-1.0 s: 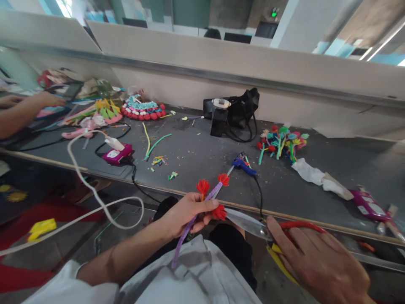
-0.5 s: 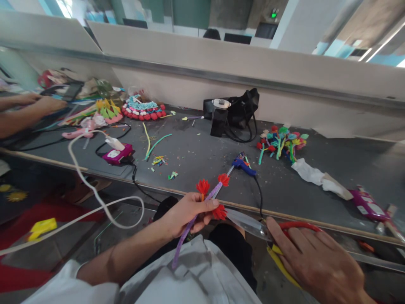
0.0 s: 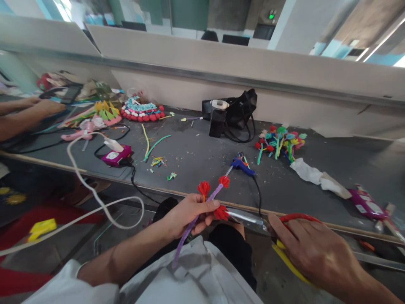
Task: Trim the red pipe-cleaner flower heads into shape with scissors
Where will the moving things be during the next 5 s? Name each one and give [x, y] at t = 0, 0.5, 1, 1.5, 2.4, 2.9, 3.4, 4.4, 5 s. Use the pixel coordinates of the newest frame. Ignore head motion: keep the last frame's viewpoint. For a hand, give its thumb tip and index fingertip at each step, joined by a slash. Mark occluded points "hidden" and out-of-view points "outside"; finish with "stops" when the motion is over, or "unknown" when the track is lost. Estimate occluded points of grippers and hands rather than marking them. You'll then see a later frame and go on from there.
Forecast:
scissors with red and yellow handles: [268, 228] [273, 222] [274, 221] [278, 234] [259, 246] stops
right hand: [286, 233]/[273, 217] [286, 226]/[275, 213] [287, 223]/[276, 214] [275, 237]/[273, 230] [255, 250]/[255, 240] [254, 250]/[253, 242] [254, 250]/[253, 240] [255, 253]/[255, 243] [254, 254]/[253, 243]

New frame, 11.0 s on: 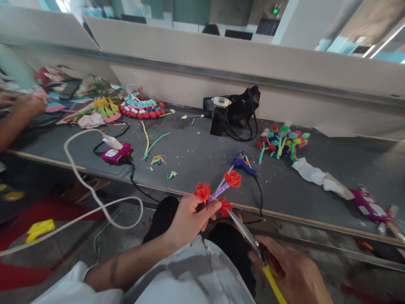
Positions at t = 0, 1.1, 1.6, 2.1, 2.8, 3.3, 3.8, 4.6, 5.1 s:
bunch of red pipe-cleaner flowers with purple stem: [214, 196] [214, 185] [208, 172] [209, 181] [214, 194] [210, 192] [212, 194] stops
scissors with red and yellow handles: [259, 247] [234, 230] [246, 227] [256, 227] [248, 208] [263, 232] [266, 234] [270, 239] [268, 238]
left hand: [219, 203]/[214, 217] [220, 184]/[226, 190] [215, 172]/[214, 180] [219, 185]/[214, 191] [223, 201]/[213, 210] [217, 201]/[205, 209] [218, 206]/[210, 210] stops
right hand: [254, 254]/[254, 246] [240, 227]/[224, 238] [243, 235]/[232, 224] [239, 227]/[241, 216] [234, 210]/[234, 202] [263, 235]/[259, 222] [282, 241]/[264, 226] [288, 245]/[269, 230] [287, 246]/[268, 230]

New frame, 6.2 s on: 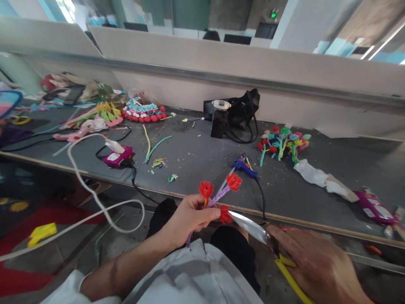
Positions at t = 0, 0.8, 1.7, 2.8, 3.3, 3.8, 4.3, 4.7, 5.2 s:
scissors with red and yellow handles: [270, 240] [272, 240] [271, 240] [270, 239] [282, 231] [267, 243] [267, 242] [268, 243] [269, 245]
left hand: [221, 211]/[213, 215] [222, 211]/[214, 215] [221, 211]/[211, 214] [222, 212]/[213, 215] [220, 206]/[204, 215] stops
right hand: [288, 247]/[270, 231] [295, 248]/[273, 233] [293, 248]/[271, 232] [287, 243]/[271, 235] [291, 237]/[276, 226] [274, 246]/[264, 238] [281, 250]/[263, 236] [284, 253]/[266, 239] [282, 254]/[267, 240]

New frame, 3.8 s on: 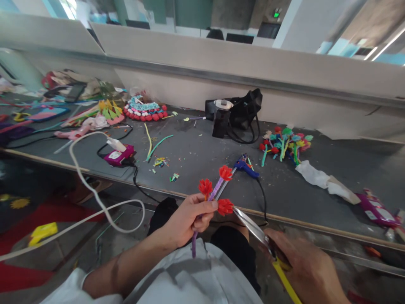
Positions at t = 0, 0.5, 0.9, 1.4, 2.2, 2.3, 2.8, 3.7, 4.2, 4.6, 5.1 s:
right hand: [276, 247]/[265, 238] [282, 250]/[265, 236] [285, 254]/[267, 240] [284, 255]/[268, 241] [290, 250]/[272, 244] [286, 249]/[272, 243] [285, 253]/[269, 241] [284, 255]/[270, 242] [279, 253]/[270, 243] [281, 250]/[270, 241] [281, 254]/[271, 245]

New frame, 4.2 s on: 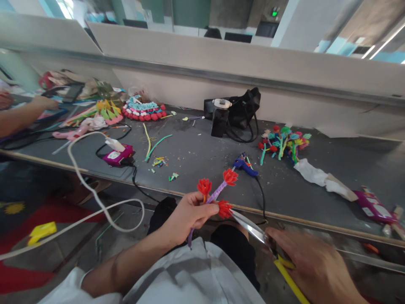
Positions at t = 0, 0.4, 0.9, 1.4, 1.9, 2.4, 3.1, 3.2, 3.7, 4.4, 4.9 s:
right hand: [277, 250]/[268, 240] [280, 248]/[269, 238] [280, 251]/[270, 242] [282, 249]/[268, 239] [282, 247]/[269, 240] [275, 248]/[267, 240] [279, 250]/[267, 238] [279, 250]/[267, 238] [276, 248]/[268, 242] [279, 250]/[270, 242] [287, 251]/[269, 238]

